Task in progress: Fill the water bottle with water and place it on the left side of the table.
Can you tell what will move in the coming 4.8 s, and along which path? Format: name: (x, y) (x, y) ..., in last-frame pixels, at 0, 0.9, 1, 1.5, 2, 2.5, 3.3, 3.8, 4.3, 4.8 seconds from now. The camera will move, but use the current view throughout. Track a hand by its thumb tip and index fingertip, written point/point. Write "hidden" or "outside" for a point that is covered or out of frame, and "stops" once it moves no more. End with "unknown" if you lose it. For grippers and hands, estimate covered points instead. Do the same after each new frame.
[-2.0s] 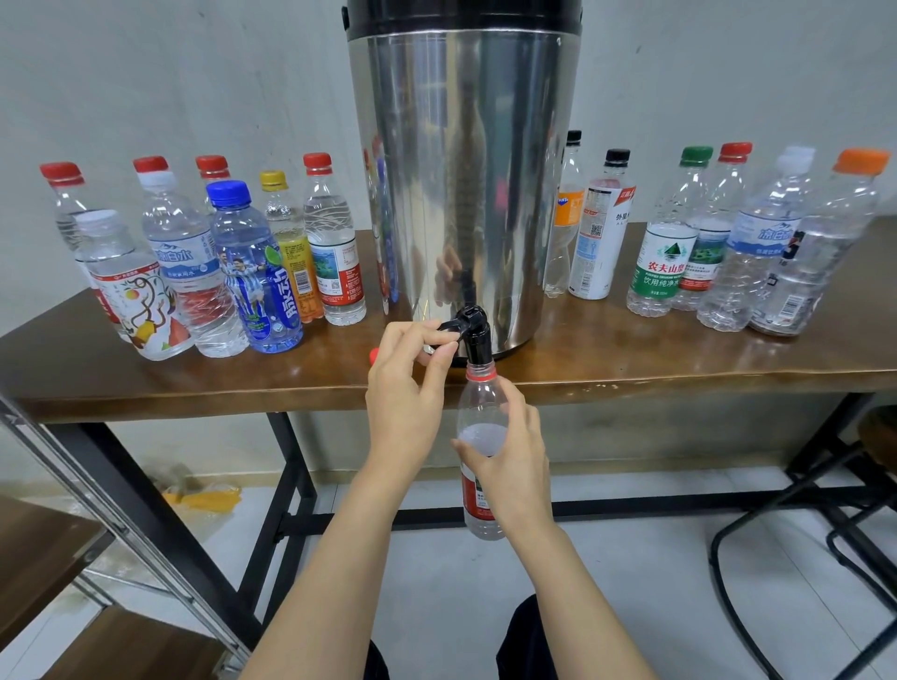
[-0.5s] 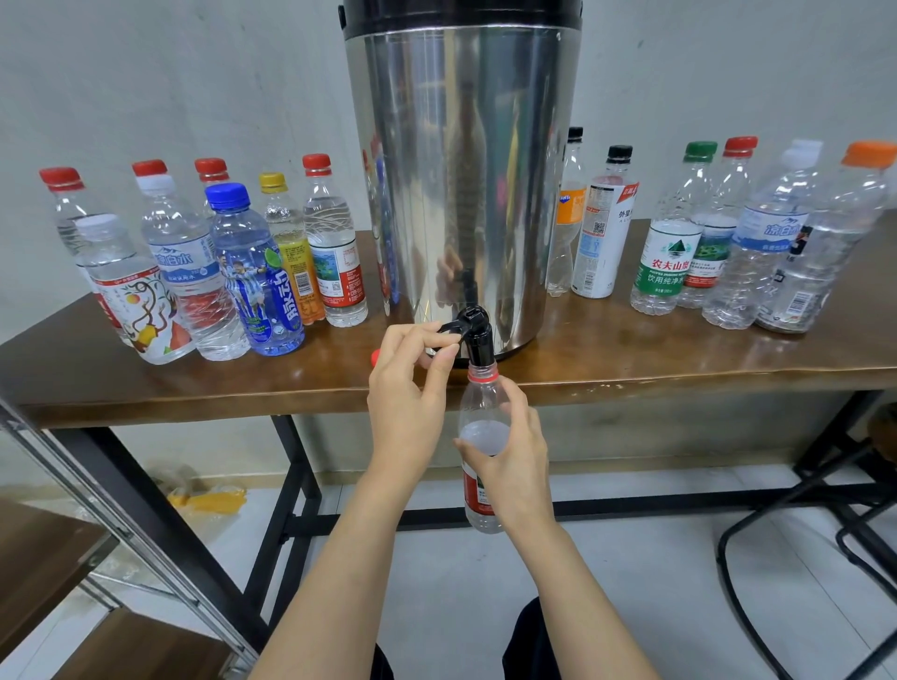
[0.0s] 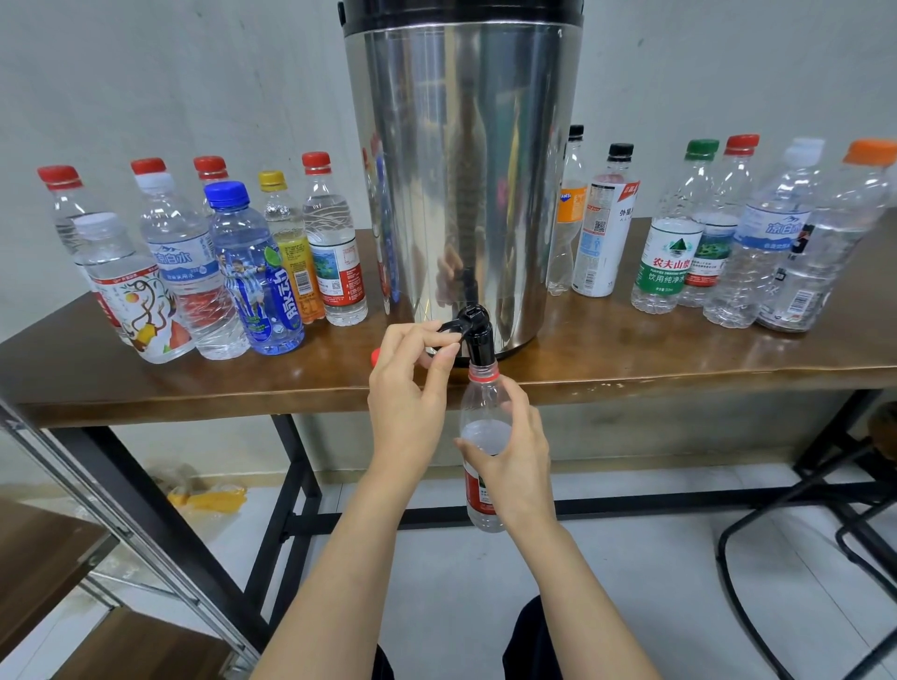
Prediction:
black dispenser tap lever: (451, 329) (451, 330) (451, 330) (451, 329) (452, 329) (451, 330) (452, 330) (452, 329) (457, 327) (470, 317)
left hand: (449, 344)/(458, 340) (446, 345)/(456, 340) (447, 345)/(456, 341) (446, 346)/(455, 342) (446, 346)/(457, 342) (447, 345)/(455, 341) (447, 344)/(456, 340) (450, 344)/(458, 341) (463, 352)/(460, 333) (457, 351)/(462, 322)

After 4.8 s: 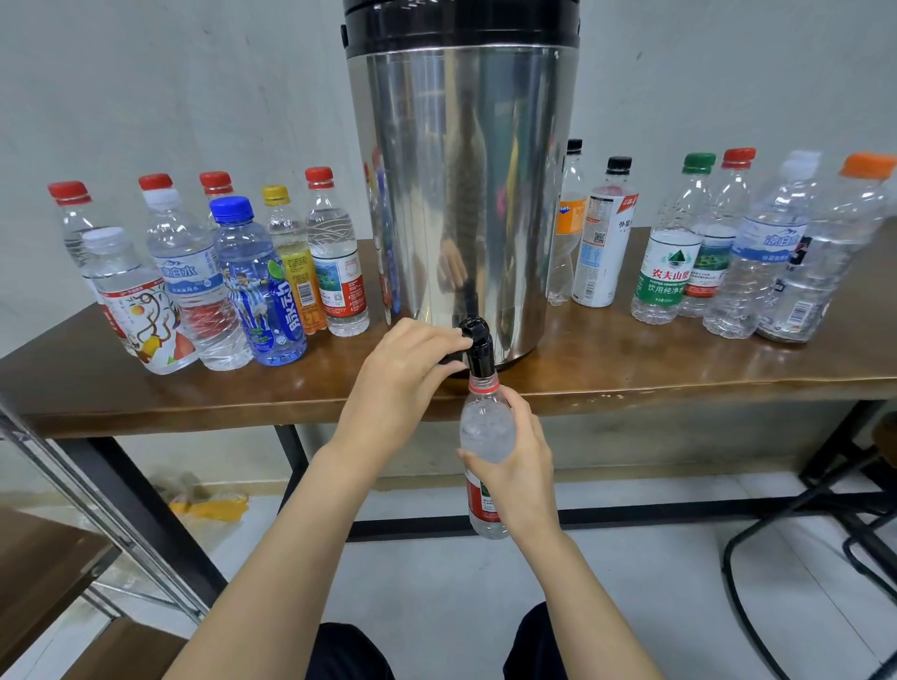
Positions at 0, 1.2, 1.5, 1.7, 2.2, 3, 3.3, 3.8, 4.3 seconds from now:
clear bottle with red and white label: (486, 457) (483, 461) (476, 476) (462, 489) (398, 482) (342, 492) (337, 490) (336, 487) (331, 485)
red bottle cap: (376, 369) (376, 369) (385, 371) (383, 370) (309, 375) (191, 396) (159, 400) (211, 379) (222, 365)
black dispenser tap lever: (469, 331) (470, 306) stops
left hand: (457, 363)/(462, 334) (364, 335)/(362, 320) (396, 370)/(390, 348) (405, 367)/(394, 351) (383, 356)/(378, 318) (301, 346)/(323, 312) (311, 343)/(321, 310) (321, 332)/(326, 317) (321, 326)/(325, 302)
right hand: (457, 451)/(497, 385) (453, 460)/(492, 394) (449, 479)/(484, 409) (432, 490)/(467, 414) (364, 472)/(396, 371) (302, 481)/(341, 366) (299, 479)/(335, 363) stops

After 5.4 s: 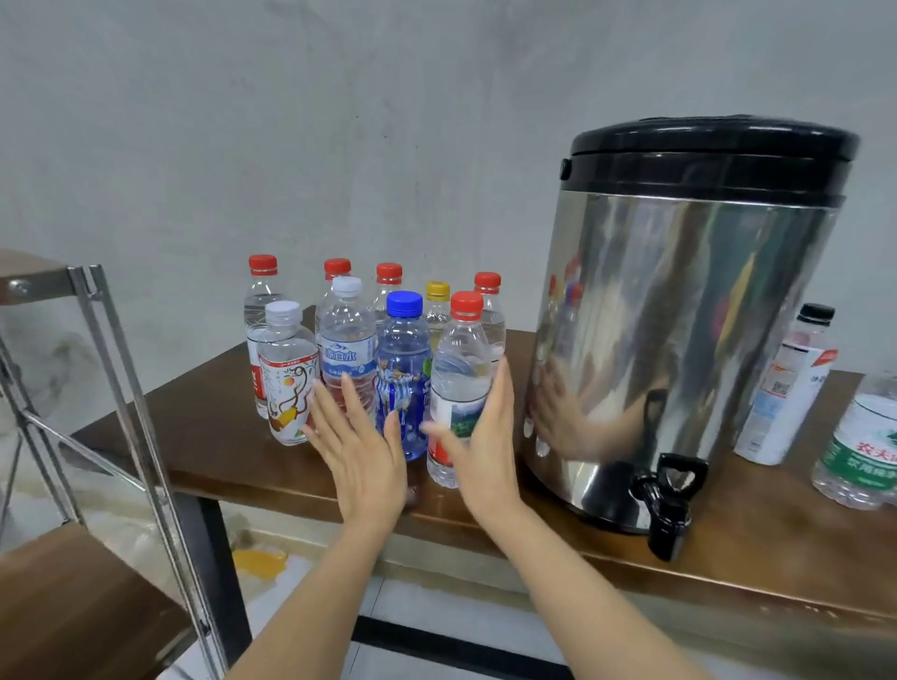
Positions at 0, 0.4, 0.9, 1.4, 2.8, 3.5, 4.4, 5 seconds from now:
clear bottle with red and white label: (460, 397) (458, 380) (455, 371) (449, 363) stops
red bottle cap: (467, 303) (464, 294) (461, 289) (456, 283) (448, 279) stops
clear bottle with green and white label: (888, 420) (888, 420) (888, 420) (888, 420) (888, 420) (888, 420) (887, 426) outside
left hand: (388, 412)/(338, 375) (374, 398)/(267, 382) (387, 414)/(271, 369) (386, 405)/(275, 361) (400, 456)/(393, 437) (839, 604)/(813, 579) (817, 527)/(777, 493) (892, 534)/(776, 430)
right hand: (417, 424)/(499, 358) (406, 433)/(511, 380) (403, 423)/(500, 373) (402, 408)/(498, 367) (441, 484)/(438, 457) (885, 634)/(845, 617) (887, 360)/outside outside

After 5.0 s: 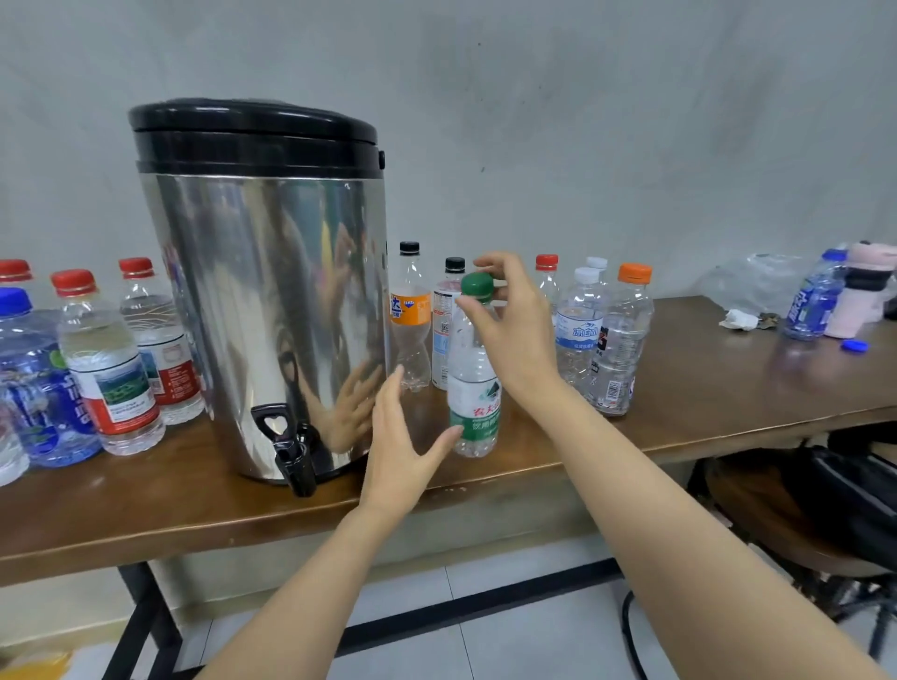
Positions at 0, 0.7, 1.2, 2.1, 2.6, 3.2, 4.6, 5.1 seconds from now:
clear bottle with green and white label: (475, 372) (368, 522) (311, 601) (307, 614) (310, 613) (301, 610) (364, 588) (337, 585)
green bottle cap: (476, 285) (365, 410) (287, 495) (276, 504) (276, 508) (238, 524) (149, 494) (149, 494)
left hand: (461, 420)/(402, 364) (364, 625)/(335, 520) (265, 495)/(303, 450) (251, 506)/(292, 473) (253, 508)/(293, 477) (246, 514)/(245, 480) (290, 425)/(293, 383) (287, 426)/(296, 393)
right hand: (458, 296)/(475, 267) (310, 551)/(364, 454) (225, 663)/(289, 529) (224, 660)/(285, 534) (225, 667)/(292, 532) (220, 668)/(286, 535) (312, 587)/(366, 513) (284, 577)/(339, 503)

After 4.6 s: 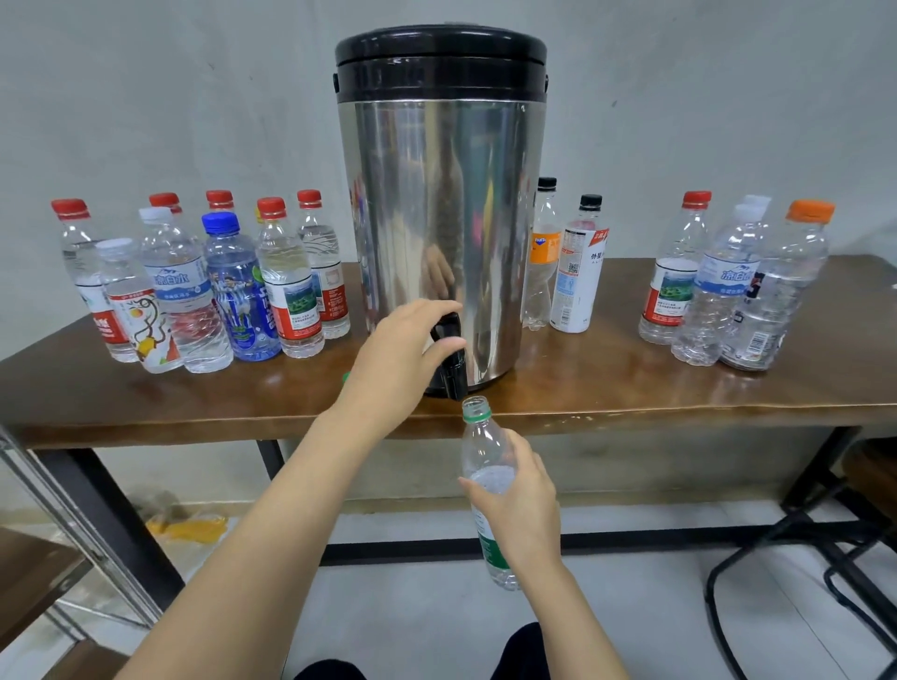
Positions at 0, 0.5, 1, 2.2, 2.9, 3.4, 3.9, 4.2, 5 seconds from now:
clear bottle with green and white label: (491, 491) (468, 484) (466, 474) (459, 477) stops
black dispenser tap lever: (447, 327) (447, 328) (447, 331) (427, 358) stops
left hand: (457, 334)/(458, 299) (453, 335)/(460, 308) (451, 338)/(451, 318) (419, 370)/(435, 361) stops
right hand: (459, 476)/(502, 426) (437, 463)/(480, 413) (436, 461)/(479, 408) (430, 461)/(474, 410) stops

